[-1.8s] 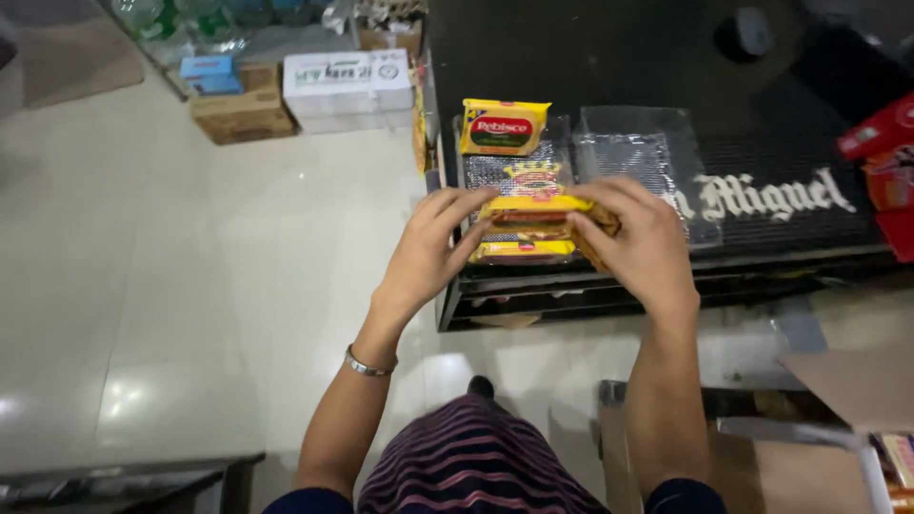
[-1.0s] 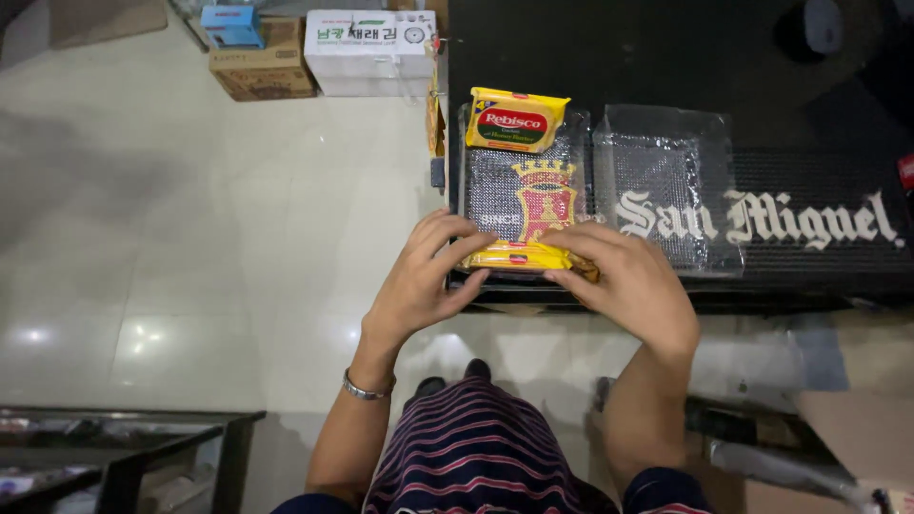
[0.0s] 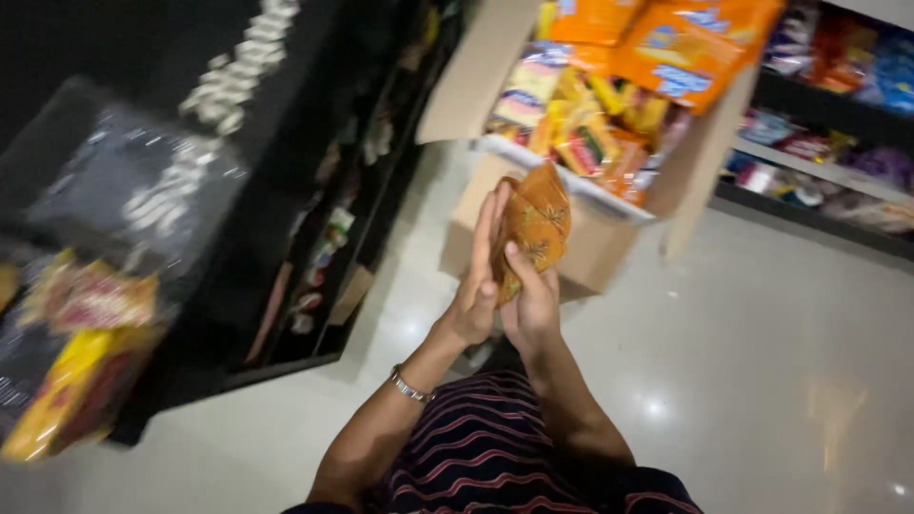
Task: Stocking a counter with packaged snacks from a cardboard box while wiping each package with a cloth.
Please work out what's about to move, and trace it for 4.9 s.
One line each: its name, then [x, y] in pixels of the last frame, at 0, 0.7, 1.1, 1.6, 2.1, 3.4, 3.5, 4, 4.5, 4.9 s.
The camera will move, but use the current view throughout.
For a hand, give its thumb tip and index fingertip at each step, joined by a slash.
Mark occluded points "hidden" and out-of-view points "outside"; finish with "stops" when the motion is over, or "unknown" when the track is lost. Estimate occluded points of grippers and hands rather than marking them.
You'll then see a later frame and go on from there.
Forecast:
orange-brown cloth: [534, 226] [662, 173] [661, 180] [464, 335] outside [247, 369] [288, 409] [242, 473] [264, 389] [190, 418]
yellow Rebisco cracker pack: hidden [580, 170] [628, 147] [464, 242] outside [304, 490] [279, 509] outside outside outside
left hand: [489, 288]/[493, 192] [550, 179]/[543, 142] [612, 171]/[586, 153] [493, 326]/[458, 295] outside [298, 502]/[273, 446] [282, 507]/[256, 448] [290, 512]/[237, 467] outside outside
right hand: [516, 247]/[521, 213] [687, 170]/[666, 149] [649, 214]/[649, 177] [510, 382]/[435, 357] outside [262, 363]/[231, 313] [291, 442]/[251, 403] [291, 495]/[209, 461] [261, 421]/[233, 394] [190, 442]/[139, 395]

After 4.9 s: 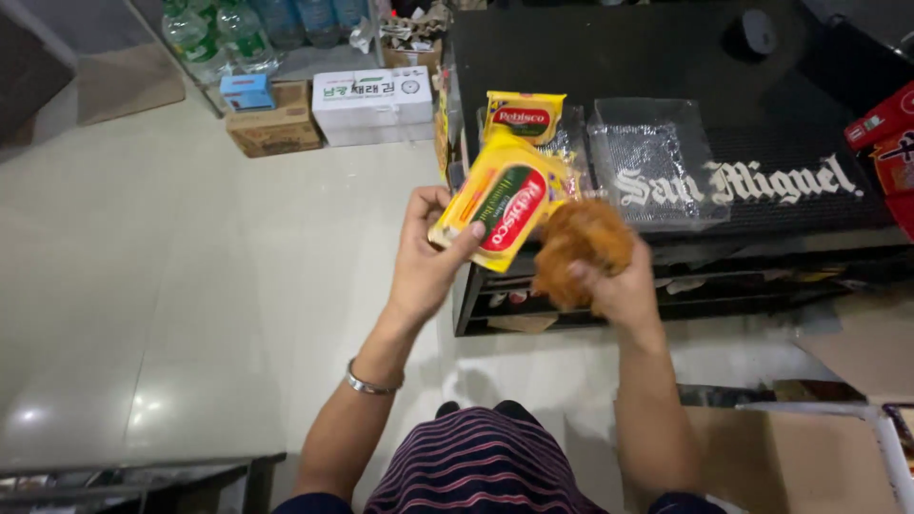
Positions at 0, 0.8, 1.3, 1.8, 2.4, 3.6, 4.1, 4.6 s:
orange-brown cloth: [580, 250] [508, 117] [496, 72] [478, 90] [482, 119] [504, 183] [533, 198] [656, 211]
yellow Rebisco cracker pack: [552, 164] [552, 164] [552, 164] [552, 164] [552, 164] [468, 162] [508, 179] [573, 174]
yellow Rebisco cracker pack: [549, 185] [549, 185] [549, 185] [549, 185] [549, 185] [465, 176] [504, 191] [570, 188]
yellow Rebisco cracker pack: [503, 204] [478, 141] [465, 104] [467, 122] [502, 119] stops
left hand: [485, 231]/[465, 207] [474, 131]/[482, 83] [440, 73]/[440, 34] [439, 105]/[446, 60] [453, 125]/[456, 103] [466, 202]/[480, 150] [502, 212]/[500, 169] [535, 239]/[524, 181]
right hand: [568, 257]/[582, 215] [515, 134]/[497, 91] [499, 91]/[493, 58] [485, 116]/[483, 74] [493, 131]/[492, 94] [516, 205]/[490, 158] [541, 217]/[527, 170] [660, 180]/[645, 171]

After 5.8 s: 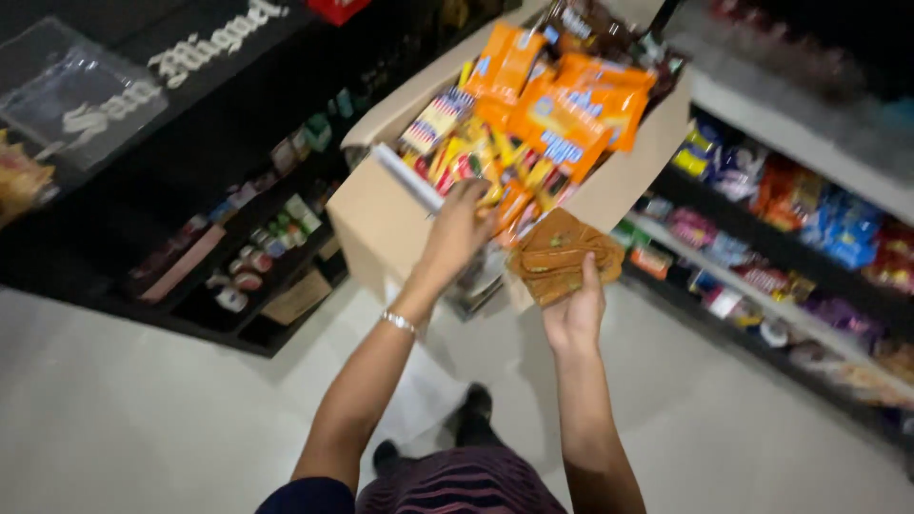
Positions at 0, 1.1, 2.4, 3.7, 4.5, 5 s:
orange-brown cloth: [566, 254] [419, 282] outside outside outside outside
yellow Rebisco cracker pack: [483, 193] [406, 276] outside outside outside outside
left hand: [494, 206]/[488, 179] [423, 286]/[419, 260] outside outside outside outside
right hand: [593, 254]/[576, 236] [420, 302]/[397, 256] outside outside outside outside

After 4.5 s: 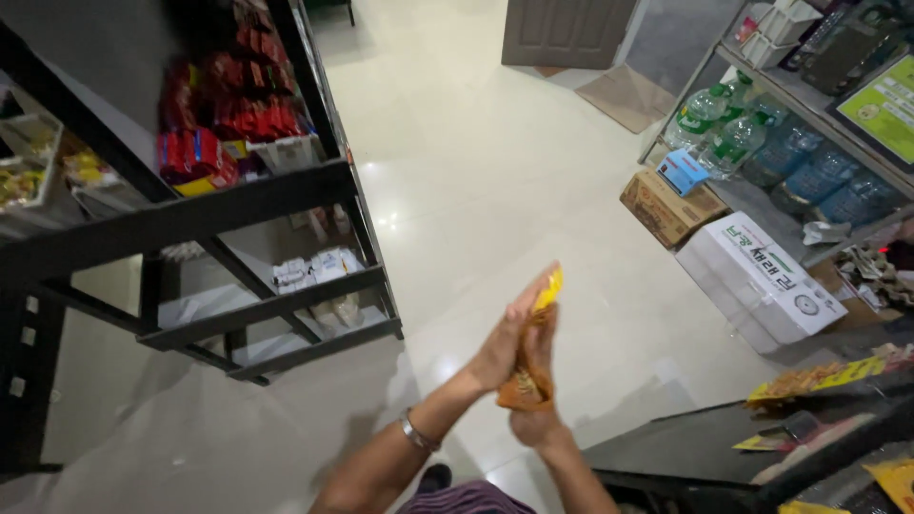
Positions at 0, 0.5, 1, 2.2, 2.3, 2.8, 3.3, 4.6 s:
orange-brown cloth: [530, 371] [538, 370] [558, 389] outside outside [894, 449] outside [833, 377]
yellow Rebisco cracker pack: [903, 467] [903, 467] [903, 467] [903, 467] [903, 467] [903, 467] [903, 467] [872, 352]
yellow Rebisco cracker pack: [875, 481] [875, 481] [875, 481] [875, 481] [875, 481] [875, 481] [875, 481] [855, 352]
yellow Rebisco cracker pack: [546, 296] [548, 303] [529, 364] [751, 455] [770, 436] [908, 402] [851, 361] [820, 364]
left hand: [509, 306]/[552, 267] [505, 331]/[547, 283] [521, 370]/[533, 336] [706, 445]/[724, 411] [730, 431]/[746, 390] [821, 422]/[847, 380] [807, 354]/[833, 334] [781, 365]/[862, 331]
right hand: [509, 368]/[535, 317] [524, 371]/[535, 321] [546, 372]/[580, 328] outside outside [869, 430]/outside outside [815, 408]/[885, 370]

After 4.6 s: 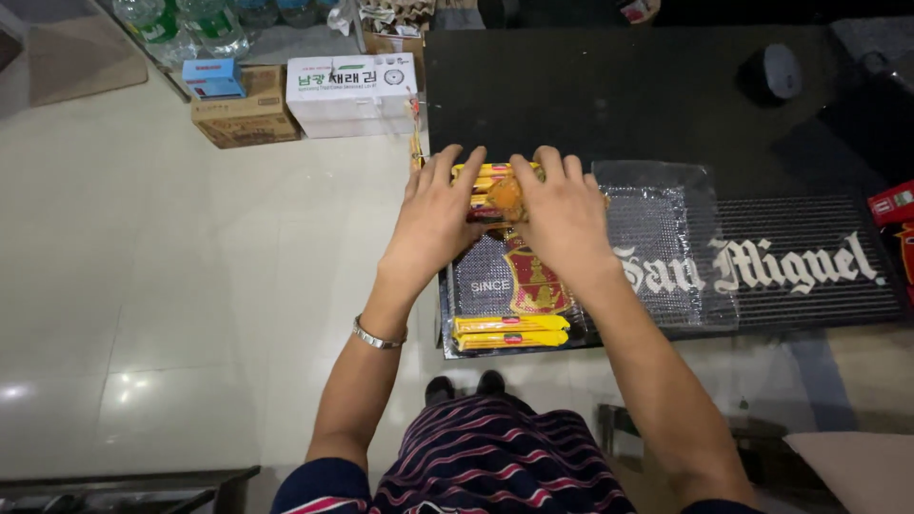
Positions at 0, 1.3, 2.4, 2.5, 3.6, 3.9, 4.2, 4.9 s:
orange-brown cloth: [506, 197] [617, 251] outside outside outside outside outside outside
yellow Rebisco cracker pack: [496, 170] [435, 77] stops
yellow Rebisco cracker pack: [488, 184] [435, 86] stops
yellow Rebisco cracker pack: [488, 208] [434, 111] stops
left hand: [478, 226]/[476, 151] [487, 255]/[476, 202] outside outside outside outside outside outside
right hand: [525, 229]/[518, 158] [583, 252]/[616, 203] outside outside outside outside outside outside

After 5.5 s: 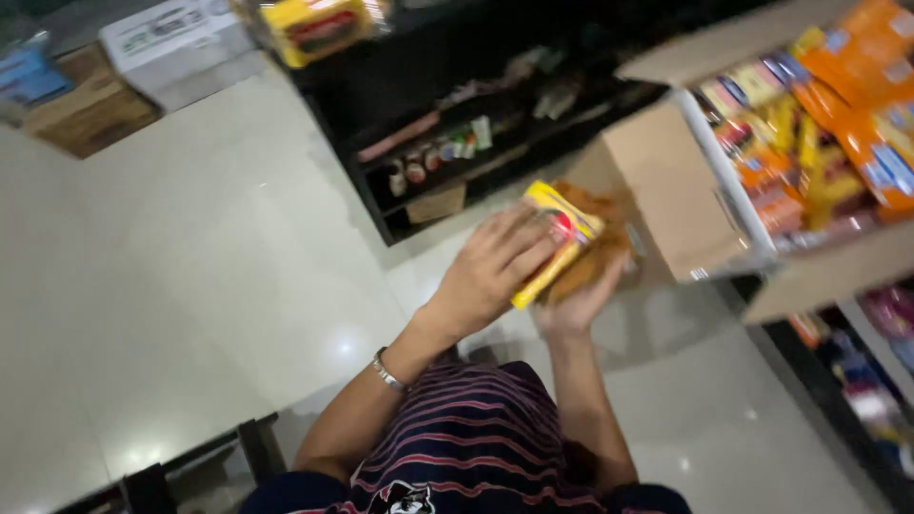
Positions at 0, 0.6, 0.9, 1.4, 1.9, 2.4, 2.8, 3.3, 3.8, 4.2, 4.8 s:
orange-brown cloth: [593, 243] [499, 121] [422, 82] [352, 35] outside outside outside outside outside [415, 11] [786, 253]
yellow Rebisco cracker pack: hidden outside outside outside outside outside outside outside [249, 6] [249, 6] hidden
yellow Rebisco cracker pack: [320, 29] [320, 29] [320, 29] [320, 29] [320, 29] [320, 29] [320, 29] [257, 15] [249, 13] [249, 13] hidden
yellow Rebisco cracker pack: [557, 240] [453, 144] [378, 95] [334, 27] outside outside outside outside outside outside hidden
left hand: [536, 272]/[562, 235] [444, 197]/[400, 120] [382, 93]/[369, 57] [338, 43]/[315, 13] outside outside outside outside [201, 2]/outside [369, 54]/outside [707, 188]/[725, 176]
right hand: [621, 246]/[586, 209] [478, 130]/[457, 109] [407, 115]/[407, 79] [348, 40]/outside outside outside outside outside outside [429, 26]/[428, 19] [781, 272]/[793, 256]

